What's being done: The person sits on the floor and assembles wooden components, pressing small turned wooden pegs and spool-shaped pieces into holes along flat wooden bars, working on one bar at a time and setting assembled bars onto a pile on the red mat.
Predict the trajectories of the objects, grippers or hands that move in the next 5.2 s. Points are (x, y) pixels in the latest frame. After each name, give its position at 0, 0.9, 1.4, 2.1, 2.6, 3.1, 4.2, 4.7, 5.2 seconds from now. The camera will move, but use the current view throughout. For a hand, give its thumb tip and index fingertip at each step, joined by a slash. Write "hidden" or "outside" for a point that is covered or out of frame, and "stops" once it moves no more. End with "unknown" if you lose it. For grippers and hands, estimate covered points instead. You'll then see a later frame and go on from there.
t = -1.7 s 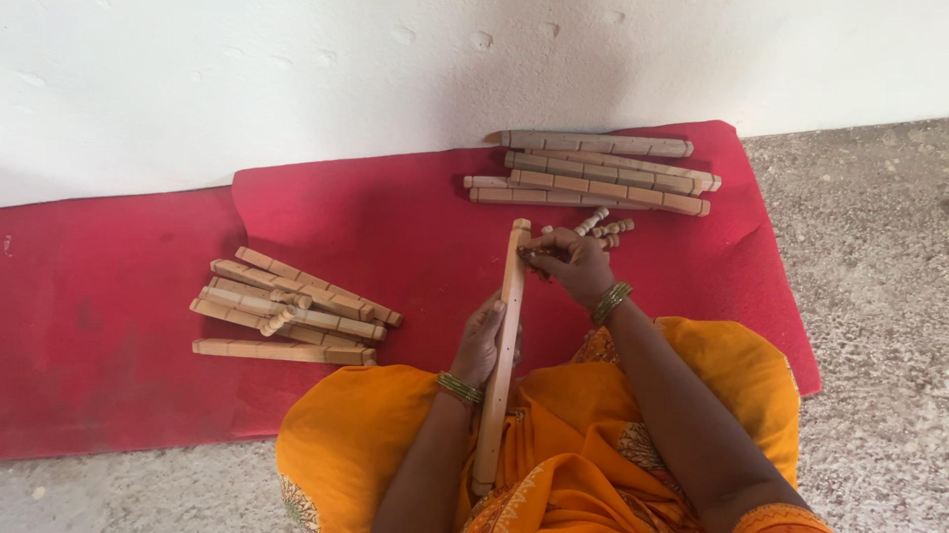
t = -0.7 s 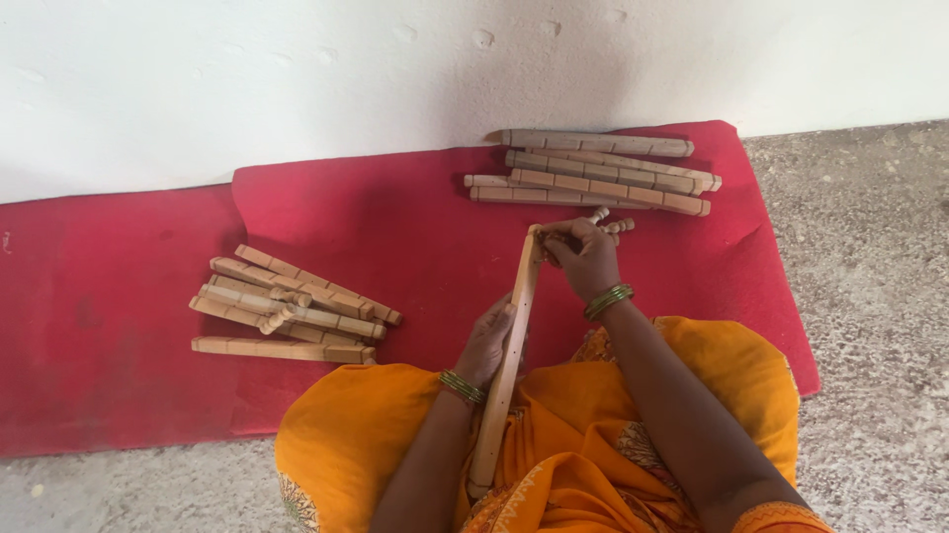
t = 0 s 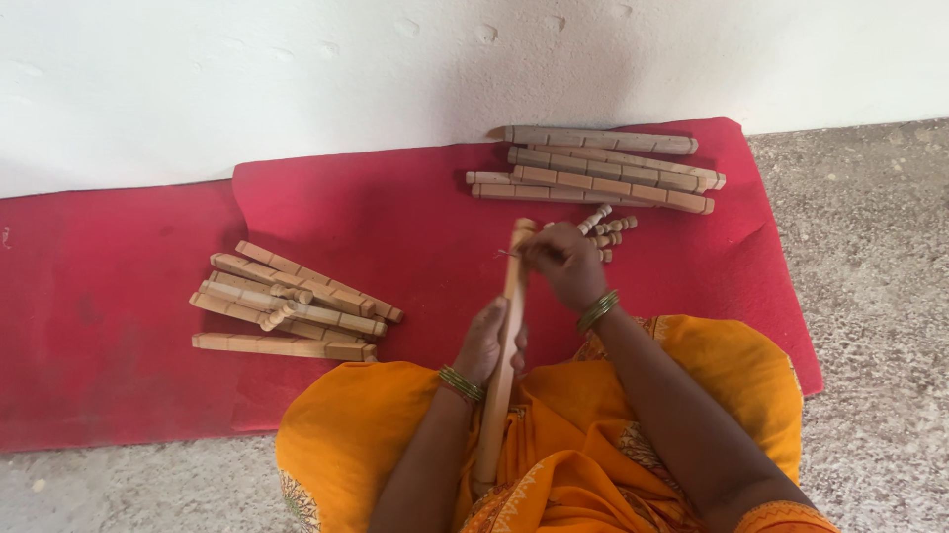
grooved wooden bar with holes: (504, 352) (498, 346) (490, 339) (482, 333) (504, 338) (481, 326) (465, 317) (506, 326) (464, 318)
small brown-orange rag wad: (523, 253) (508, 266) (510, 271) (490, 326) (509, 263) (497, 333) (486, 362) (523, 251) (487, 357)
left hand: (497, 296)/(518, 309) (488, 291)/(507, 307) (468, 286)/(492, 286) (457, 287)/(481, 287) (502, 298)/(506, 283) (457, 285)/(482, 286) (442, 283)/(464, 278) (506, 303)/(521, 294) (441, 282)/(461, 289)
right hand: (530, 249)/(526, 247) (519, 265)/(515, 261) (515, 270)/(513, 271) (493, 329)/(488, 327) (516, 268)/(514, 261) (497, 345)/(491, 340) (490, 368)/(484, 363) (523, 256)/(521, 252) (492, 362)/(486, 357)

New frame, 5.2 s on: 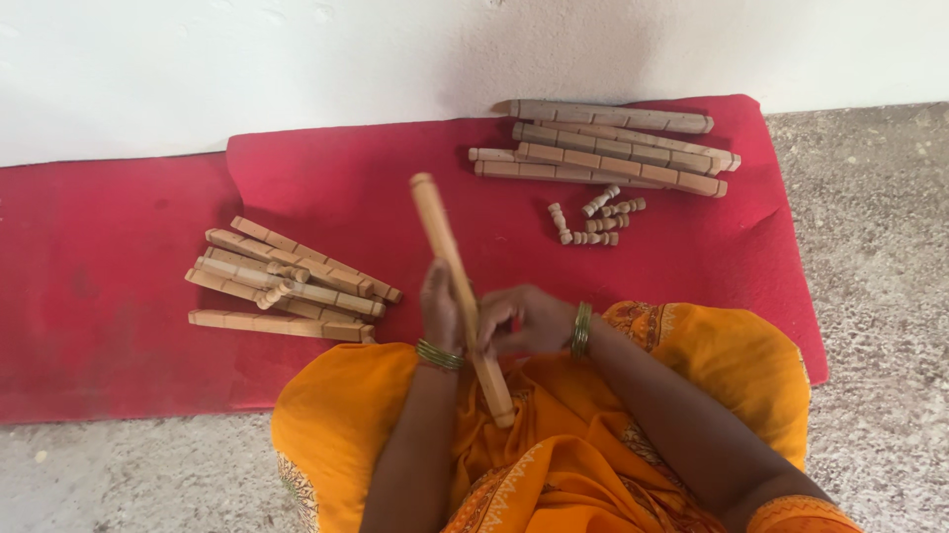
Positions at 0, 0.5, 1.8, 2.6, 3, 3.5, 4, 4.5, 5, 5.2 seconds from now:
grooved wooden bar with holes: (464, 301) (510, 314) (263, 313) stops
grooved wooden bar with holes: (621, 167) (621, 167) (621, 167) (621, 181) (493, 242) (478, 280) (486, 295) (509, 321) (479, 282) (488, 274)
small brown-orange rag wad: (486, 341) (532, 237) (582, 183) (553, 215) (539, 232) (541, 246) (522, 255) (520, 268) (493, 270) (503, 264)
left hand: (441, 262)/(462, 270) (524, 308)/(520, 285) (377, 241)/(309, 225) (488, 271)/(455, 218) (496, 271)/(471, 231) (491, 292)/(471, 269) (480, 333)/(486, 269) (502, 315)/(505, 306) (469, 273)/(482, 256) (477, 272)/(491, 255)
right hand: (492, 345)/(486, 340) (528, 239)/(525, 233) (583, 193)/(573, 184) (628, 182)/(629, 173) (533, 240)/(528, 230) (541, 238)/(540, 224) (517, 252)/(514, 241) (516, 270)/(513, 263) (497, 290)/(490, 261) (504, 275)/(499, 262)

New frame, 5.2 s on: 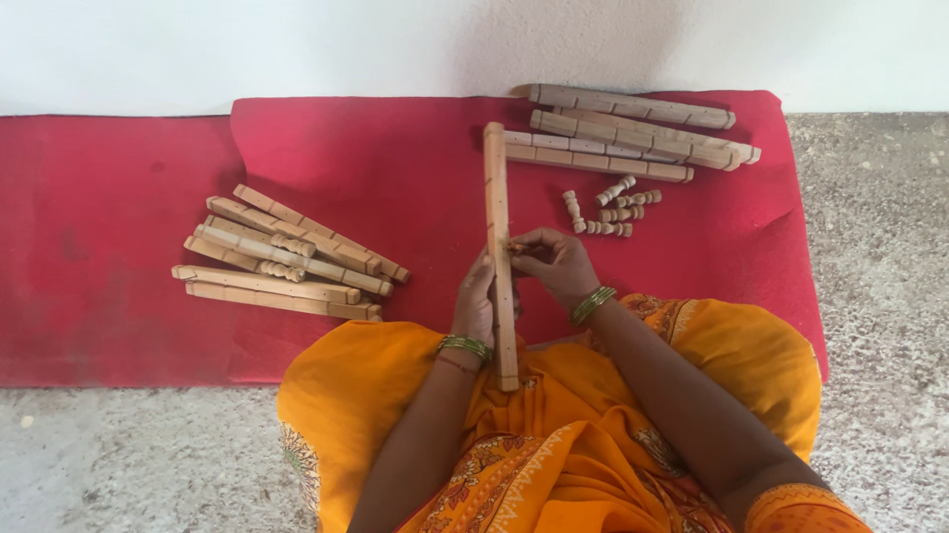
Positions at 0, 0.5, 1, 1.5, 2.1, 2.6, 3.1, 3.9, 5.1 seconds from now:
grooved wooden bar with holes: (501, 258) (471, 264) (472, 257) (498, 261) (511, 262) (484, 254) (538, 276) (486, 252) (465, 250)
small brown-orange rag wad: (513, 249) (488, 310) (481, 315) (493, 276) (517, 232) (491, 304) (573, 166) (488, 309) (495, 351)
left hand: (486, 255)/(500, 239) (458, 249)/(474, 252) (451, 250)/(474, 256) (476, 263)/(503, 269) (486, 264)/(511, 258) (462, 257)/(489, 250) (515, 280)/(536, 258) (464, 257)/(487, 243) (445, 252)/(459, 230)
right hand: (514, 260)/(509, 246) (497, 317)/(490, 310) (491, 326)/(485, 321) (497, 284)/(490, 282) (520, 231)/(517, 233) (496, 319)/(489, 316) (580, 171)/(581, 168) (494, 318)/(490, 311) (505, 353)/(495, 345)

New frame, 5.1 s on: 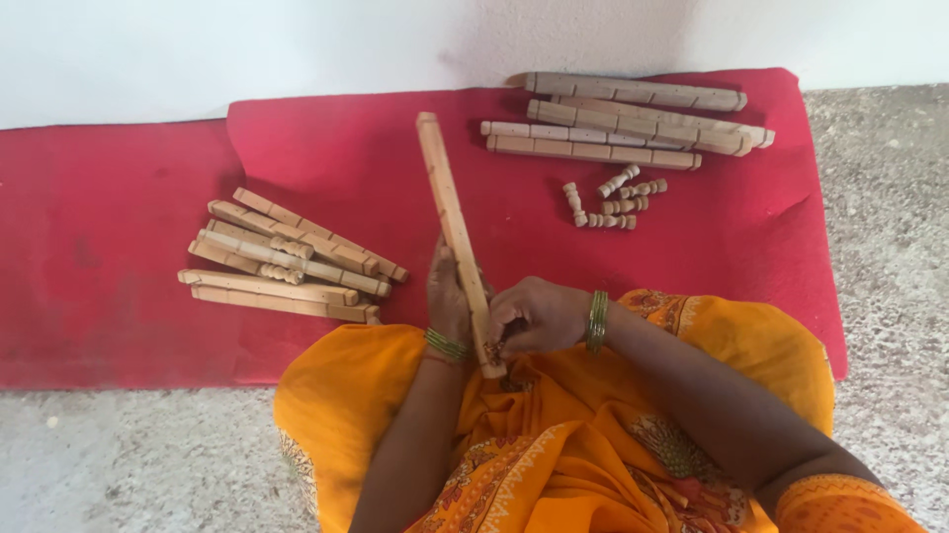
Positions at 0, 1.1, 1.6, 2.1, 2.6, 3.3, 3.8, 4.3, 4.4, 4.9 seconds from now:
grooved wooden bar with holes: (461, 247) (469, 254) (459, 226) (460, 215) (438, 221) (452, 229) (445, 223) (453, 228) (464, 234) (479, 246)
small brown-orange rag wad: (494, 349) (556, 192) (513, 238) (508, 229) (487, 228) (503, 211) (502, 212) (506, 212) (509, 213) (519, 198)
left hand: (442, 249)/(457, 226) (503, 252)/(496, 234) (467, 237)/(456, 209) (464, 227)/(451, 204) (446, 227)/(428, 205) (458, 237)/(448, 213) (453, 234)/(442, 205) (462, 238)/(453, 215) (472, 244)/(465, 223) (490, 259)/(485, 231)
right hand: (504, 352)/(493, 344) (575, 182)/(573, 177) (516, 230)/(511, 220) (511, 212)/(501, 204) (497, 231)/(482, 214) (508, 209)/(507, 202) (510, 220)/(499, 198) (509, 203)/(508, 186) (511, 198)/(507, 188) (516, 207)/(512, 175)

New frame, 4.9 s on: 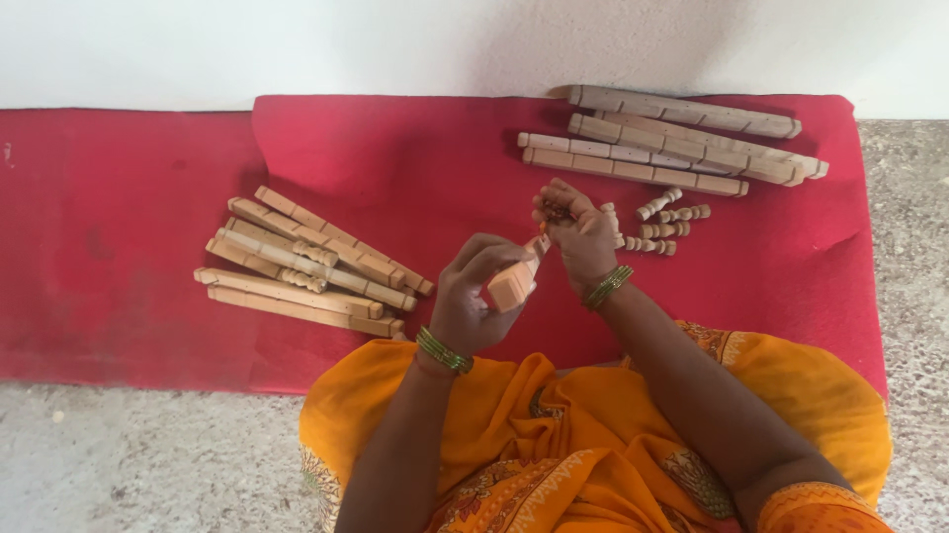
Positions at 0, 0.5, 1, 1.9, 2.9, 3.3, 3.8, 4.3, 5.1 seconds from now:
grooved wooden bar with holes: (520, 269) (503, 280) (501, 291) (472, 280) (459, 276) (483, 284) (469, 269) (462, 276) (481, 280)
small brown-orange rag wad: (553, 213) (552, 213) (532, 235) (511, 249) (515, 248) (539, 247) (536, 248) (536, 248) (530, 252)
left hand: (529, 282)/(529, 254) (532, 274)/(512, 257) (537, 272)/(511, 264) (512, 251)/(486, 245) (434, 264)/(441, 256) (470, 282)/(480, 279) (421, 248)/(419, 221) (434, 245)/(427, 229) (462, 258)/(455, 206)
right hand: (550, 222)/(548, 188) (552, 214)/(549, 201) (537, 241)/(537, 225) (518, 259)/(511, 239) (524, 251)/(512, 247) (542, 252)/(536, 244) (541, 246)/(533, 236) (541, 251)/(533, 242) (525, 241)/(519, 244)

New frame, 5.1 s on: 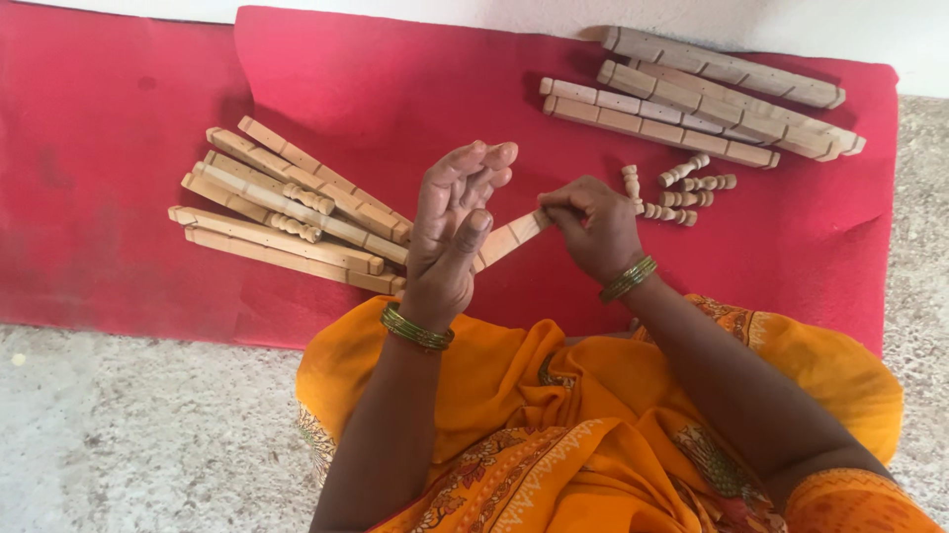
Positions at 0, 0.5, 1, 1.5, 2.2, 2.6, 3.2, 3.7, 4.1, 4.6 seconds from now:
grooved wooden bar with holes: (504, 240) (514, 240) (523, 239) (534, 240) (522, 246) (494, 226) (493, 219) stops
small brown-orange rag wad: (546, 212) (514, 232) (499, 260) hidden hidden (519, 220) (517, 209) (524, 205) (562, 198) (548, 200)
left hand: (485, 214)/(480, 154) (474, 217)/(469, 160) (487, 230)/(491, 181) (499, 235)/(507, 186) (493, 232)/(504, 184) (365, 212)/(395, 169) (404, 197)/(433, 188) (420, 195)/(451, 189) (409, 191)/(441, 187) (408, 192)/(440, 186)
right hand: (542, 200)/(535, 202) (517, 239)/(511, 236) (513, 268)/(508, 270) (514, 289)/(501, 292) (528, 235)/(521, 233) (531, 226)/(524, 218) (525, 215)/(519, 212) (535, 212)/(530, 205) (563, 195)/(559, 186) (554, 199)/(548, 194)

